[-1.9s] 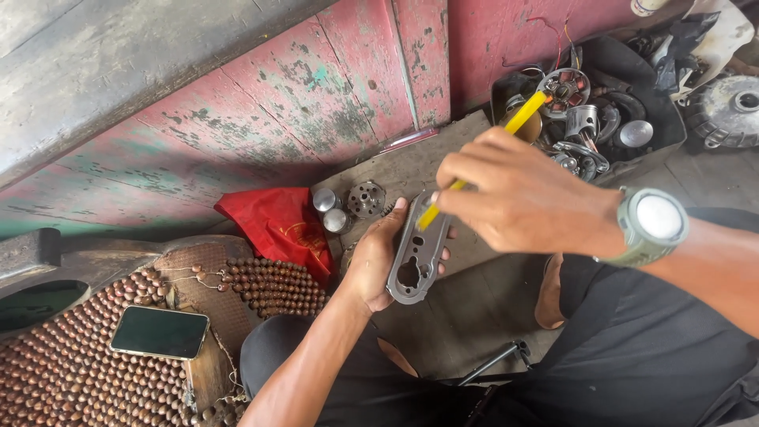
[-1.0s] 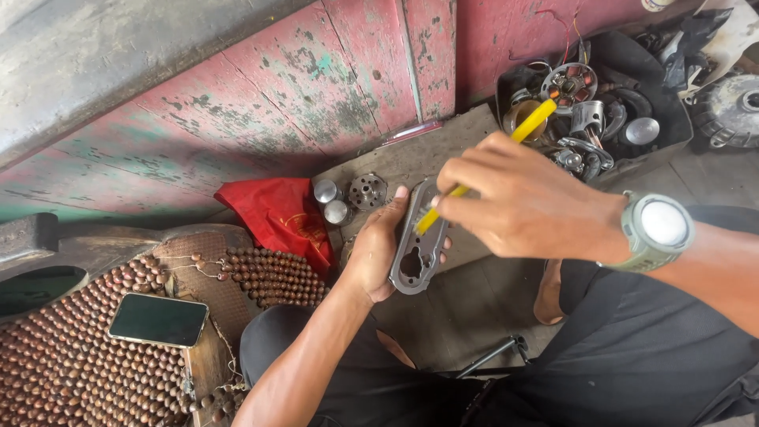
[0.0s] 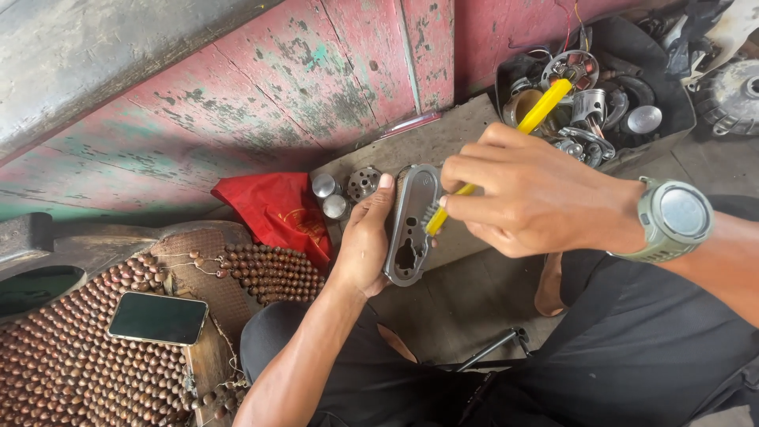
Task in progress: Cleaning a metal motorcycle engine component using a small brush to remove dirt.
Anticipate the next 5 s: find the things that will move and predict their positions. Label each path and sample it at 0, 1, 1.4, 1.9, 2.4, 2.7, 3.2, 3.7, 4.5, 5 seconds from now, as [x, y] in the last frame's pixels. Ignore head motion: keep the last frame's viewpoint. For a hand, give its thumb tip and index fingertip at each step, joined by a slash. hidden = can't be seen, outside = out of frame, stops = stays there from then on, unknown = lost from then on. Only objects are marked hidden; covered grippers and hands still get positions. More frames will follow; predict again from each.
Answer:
oval grey metal engine part: [412, 224] [405, 216] [403, 216] [407, 217] [400, 214] [406, 219] [395, 216] [395, 215] [394, 215] [403, 220]
small yellow brush: [498, 155] [497, 190] [501, 186] [458, 202] [473, 244] [471, 236] [465, 258] [457, 256] [462, 260] [465, 238]
left hand: [387, 176]/[427, 198] [371, 173]/[413, 193] [367, 174]/[419, 187] [377, 184]/[400, 152] [349, 191]/[373, 149] [362, 193]/[383, 151] [346, 193]/[368, 147] [348, 194]/[367, 148] [347, 193]/[367, 148] [360, 195]/[384, 154]
right hand: [461, 202]/[472, 211] [455, 226]/[469, 230] [452, 219]/[471, 224] [455, 200]/[452, 196] [447, 220]/[442, 217] [447, 217]/[443, 214] [446, 238]/[440, 235] [444, 242]/[436, 240] [446, 240]/[437, 239] [450, 220]/[443, 221]

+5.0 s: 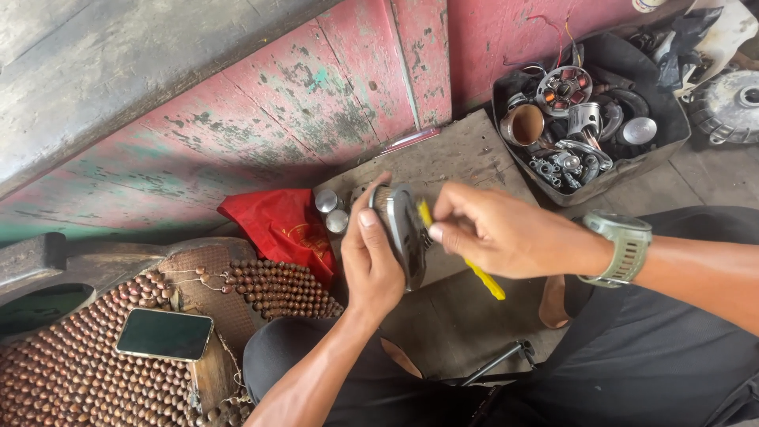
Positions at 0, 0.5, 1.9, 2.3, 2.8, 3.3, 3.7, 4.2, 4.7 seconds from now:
oval grey metal engine part: [401, 235] [398, 235] [416, 239] [413, 240] [409, 238] [417, 241] [412, 237] [417, 240] [400, 233]
small yellow brush: [461, 251] [463, 262] [472, 238] [460, 249] [475, 254] [470, 252] [468, 247] [466, 248] [465, 267]
left hand: [359, 212]/[381, 172] [357, 210]/[380, 171] [377, 214]/[405, 183] [374, 210]/[402, 179] [370, 209]/[393, 175] [379, 212]/[406, 181] [374, 213]/[397, 181] [378, 216]/[403, 185] [360, 208]/[378, 166]

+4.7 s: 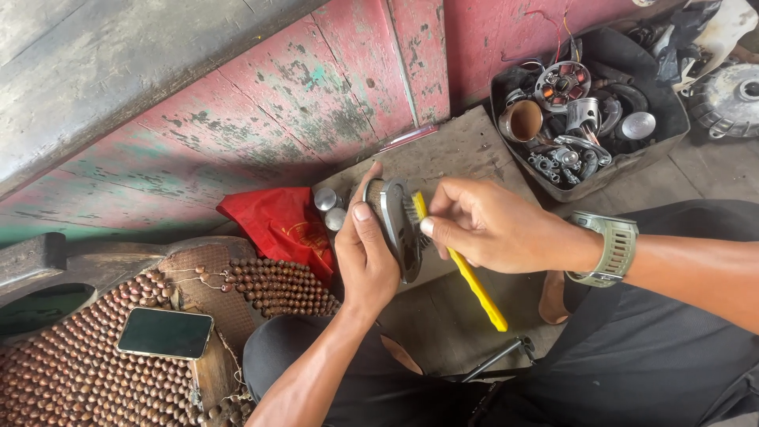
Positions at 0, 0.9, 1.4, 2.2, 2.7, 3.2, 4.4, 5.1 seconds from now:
oval grey metal engine part: [396, 230] [396, 231] [407, 235] [389, 229] [406, 240] [392, 231] [398, 233] [408, 240]
small yellow brush: [461, 263] [458, 260] [457, 246] [449, 268] [455, 248] [452, 266] [458, 257] [460, 246]
left hand: [355, 205]/[374, 163] [359, 207]/[378, 166] [370, 211]/[393, 178] [350, 209]/[367, 164] [371, 212]/[398, 179] [355, 211]/[374, 165] [360, 209]/[384, 169] [367, 205]/[396, 174]
right hand: [428, 229]/[426, 235] [425, 225]/[424, 229] [433, 218]/[432, 216] [423, 241]/[421, 245] [437, 235]/[437, 227] [429, 236]/[423, 242] [431, 224]/[430, 228] [438, 231]/[439, 225]

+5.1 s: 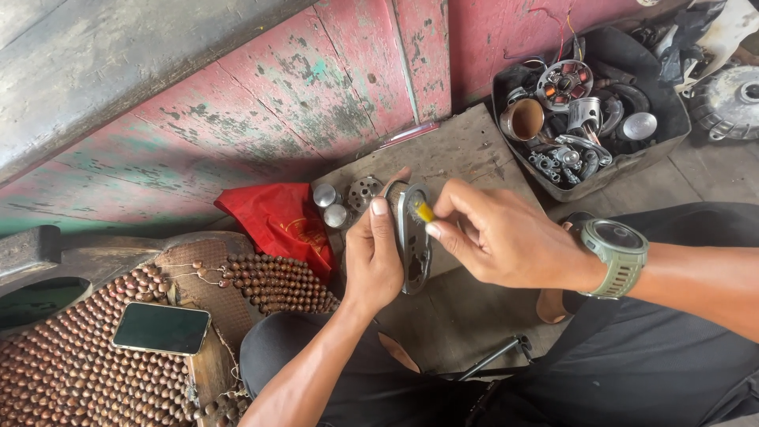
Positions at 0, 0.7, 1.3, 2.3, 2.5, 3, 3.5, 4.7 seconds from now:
oval grey metal engine part: [410, 237] [403, 231] [394, 227] [398, 230] [402, 231] [398, 229] [391, 226] [408, 231]
small yellow brush: [463, 243] [461, 243] [452, 268] [450, 275] [449, 257] [449, 278] [446, 278] [449, 257]
left hand: [370, 201]/[399, 170] [368, 207]/[395, 179] [358, 203]/[380, 164] [361, 210]/[383, 170] [365, 209]/[387, 170] [362, 207]/[384, 168] [363, 200]/[382, 164] [367, 207]/[389, 172]
right hand: [441, 229]/[442, 222] [437, 218]/[437, 218] [431, 241]/[429, 237] [434, 251]/[429, 248] [434, 231]/[432, 224] [432, 253]/[431, 247] [429, 257]/[424, 256] [434, 231]/[433, 229]

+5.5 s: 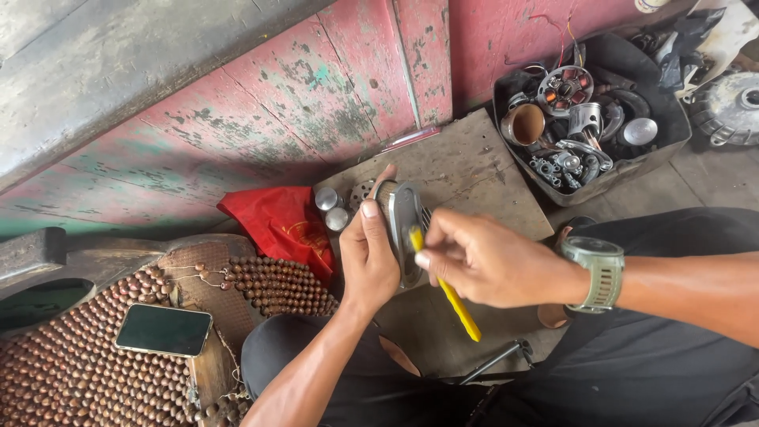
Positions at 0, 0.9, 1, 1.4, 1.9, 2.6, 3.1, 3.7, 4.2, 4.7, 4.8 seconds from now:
small yellow brush: [445, 286] [444, 289] [444, 271] [444, 294] [442, 298] [441, 279] [443, 274] [442, 285] [446, 281] [446, 272] [445, 269]
right hand: [426, 263]/[422, 255] [424, 267]/[420, 261] [429, 248]/[423, 240] [424, 273]/[422, 268] [425, 279]/[421, 274] [427, 256]/[425, 247] [426, 251]/[423, 248] [424, 264]/[423, 259] [425, 257]/[425, 249] [429, 248]/[426, 241] [430, 245]/[426, 233]

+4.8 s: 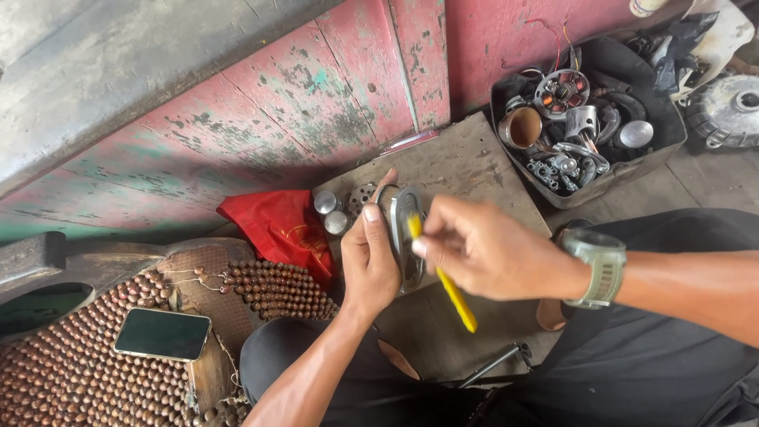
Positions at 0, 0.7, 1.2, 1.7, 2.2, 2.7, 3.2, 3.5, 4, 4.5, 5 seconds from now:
small yellow brush: [442, 274] [442, 294] [443, 271] [445, 261] [451, 255] [450, 254] [450, 253] [448, 259] [448, 268] [446, 266] [454, 199]
left hand: [371, 213]/[392, 178] [366, 213]/[390, 179] [372, 216]/[394, 183] [371, 215]/[396, 181] [372, 214]/[394, 180] [370, 215]/[393, 181] [370, 213]/[395, 181] [365, 213]/[386, 181] [366, 214]/[386, 180] [364, 214]/[384, 181] [361, 199]/[406, 200]
right hand: [427, 251]/[423, 238] [422, 275]/[421, 267] [429, 248]/[426, 241] [429, 237]/[427, 233] [430, 227]/[430, 224] [430, 227]/[430, 224] [428, 227]/[430, 221] [426, 229]/[423, 228] [425, 236]/[425, 236] [427, 236]/[429, 231] [441, 197]/[436, 184]

